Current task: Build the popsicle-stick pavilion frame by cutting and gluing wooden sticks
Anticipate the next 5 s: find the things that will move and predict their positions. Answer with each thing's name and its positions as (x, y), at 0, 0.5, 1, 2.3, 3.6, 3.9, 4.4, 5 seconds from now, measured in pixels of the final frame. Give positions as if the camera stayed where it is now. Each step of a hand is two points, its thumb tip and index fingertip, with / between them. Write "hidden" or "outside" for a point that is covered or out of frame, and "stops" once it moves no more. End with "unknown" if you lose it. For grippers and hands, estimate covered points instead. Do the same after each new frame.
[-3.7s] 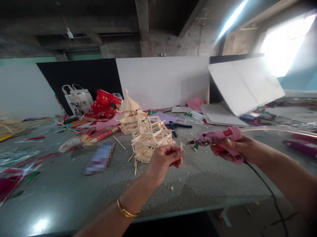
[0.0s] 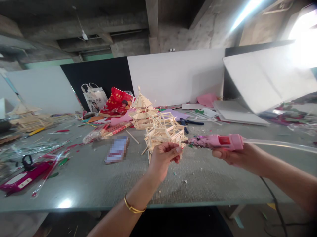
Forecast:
pink hot glue gun: (220, 142) (220, 143) hidden (216, 149) (212, 149) (205, 145) (207, 150) (210, 154)
thin wooden stick: (180, 149) (179, 150) (177, 150) (175, 153) (173, 151) (171, 146) (169, 150) (171, 152)
left hand: (182, 148)/(180, 150) (182, 149)/(180, 150) (177, 148)/(176, 149) (177, 150)/(174, 151) (173, 148)/(172, 150) (171, 147)/(170, 148) (168, 149)/(175, 152) (172, 153)/(170, 154)

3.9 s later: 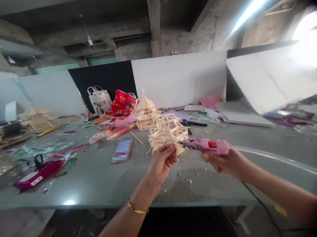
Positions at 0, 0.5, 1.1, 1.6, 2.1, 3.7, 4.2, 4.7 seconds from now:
pink hot glue gun: (209, 146) (211, 150) (214, 154) (213, 157) (214, 156) (217, 148) (217, 133) (219, 140)
thin wooden stick: (176, 147) (174, 150) (176, 152) (176, 152) (176, 153) (174, 153) (151, 117) (158, 114)
left hand: (176, 147)/(175, 148) (173, 149)/(179, 153) (176, 154)/(175, 154) (177, 154)/(175, 157) (177, 156)/(174, 159) (176, 162)/(172, 164) (150, 119)/(147, 120) (158, 118)/(154, 119)
right hand: (201, 156)/(207, 161) (202, 159)/(211, 166) (206, 163)/(208, 165) (205, 165)/(194, 153) (204, 164)/(203, 164) (205, 155)/(201, 150) (220, 134)/(223, 137) (211, 136)/(217, 137)

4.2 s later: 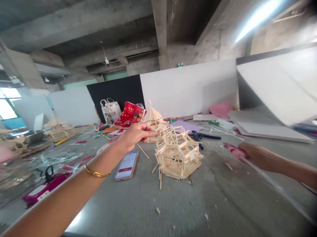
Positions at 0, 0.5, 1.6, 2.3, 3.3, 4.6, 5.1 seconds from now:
pink hot glue gun: (237, 152) (239, 158) (232, 151) (232, 151) (232, 151) (232, 151) (235, 155)
thin wooden stick: (158, 132) (165, 129) (171, 129) (171, 130) (169, 130) stops
left hand: (157, 134)/(154, 134) (165, 132)/(161, 132) (168, 133)/(165, 134) (168, 134)/(167, 133) (166, 136)/(166, 132) stops
right hand: (239, 151)/(244, 155) (229, 153)/(235, 154) (185, 126)/(185, 128) (182, 126)/(176, 127) (179, 129)/(172, 131) unknown

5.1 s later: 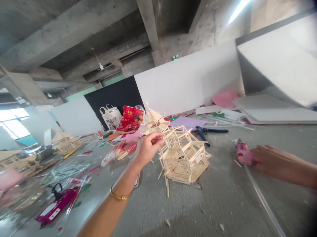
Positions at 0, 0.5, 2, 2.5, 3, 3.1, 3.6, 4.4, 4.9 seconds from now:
pink hot glue gun: (247, 156) (254, 133) (270, 138) (307, 144) outside outside outside outside (178, 138)
short wooden stick offcut: (238, 163) (238, 163) (238, 163) (241, 161) (243, 159) (244, 158) (240, 150) (234, 158) (234, 158)
left hand: (164, 141)/(163, 136) (164, 141)/(164, 138) (177, 161)/(180, 156) (246, 163)/(239, 163) (248, 163)/(244, 161) (244, 160)/(241, 160) (237, 151)/(239, 154) (204, 144)/(201, 143) (162, 143)/(163, 138)
right hand: (257, 164)/(258, 165) (248, 133)/(240, 133) (265, 125)/(273, 142) (269, 134)/(272, 150) (277, 135)/(278, 147) (280, 137)/(282, 148) (285, 141)/(294, 157) (276, 105)/(272, 118) (192, 135)/(197, 144)

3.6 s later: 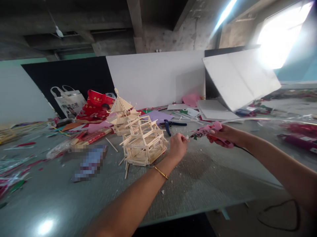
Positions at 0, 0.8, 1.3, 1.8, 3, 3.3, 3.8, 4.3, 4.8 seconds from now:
pink hot glue gun: (210, 130) (211, 103) (153, 117) (151, 121) (148, 121) (148, 120) (146, 120) (157, 107) (158, 115)
short wooden stick offcut: (187, 138) (183, 144) stops
left hand: (185, 139)/(186, 141) (150, 127)/(151, 128) (123, 130)/(125, 126) (124, 128)/(128, 128) (125, 128)/(127, 129) (124, 128)/(128, 129) (124, 128)/(128, 129) (123, 128)/(125, 124) (124, 127)/(127, 126)
right hand: (209, 129)/(212, 141) (204, 103)/(204, 113) (146, 121)/(153, 131) (143, 128)/(157, 137) (140, 128)/(155, 137) (140, 128)/(155, 136) (137, 127)/(153, 137) (147, 112)/(157, 124) (150, 121)/(161, 132)

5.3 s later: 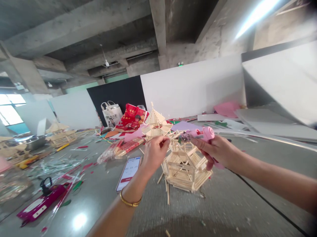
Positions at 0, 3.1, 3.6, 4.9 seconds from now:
pink hot glue gun: (201, 135) (236, 166) (246, 164) (246, 164)
left hand: (169, 141)/(170, 142) (161, 148)/(161, 144) (167, 144)/(167, 138) (159, 162)/(162, 160)
right hand: (190, 141)/(207, 154) (237, 159)/(232, 152) (207, 137)/(197, 134) (223, 177)/(216, 172)

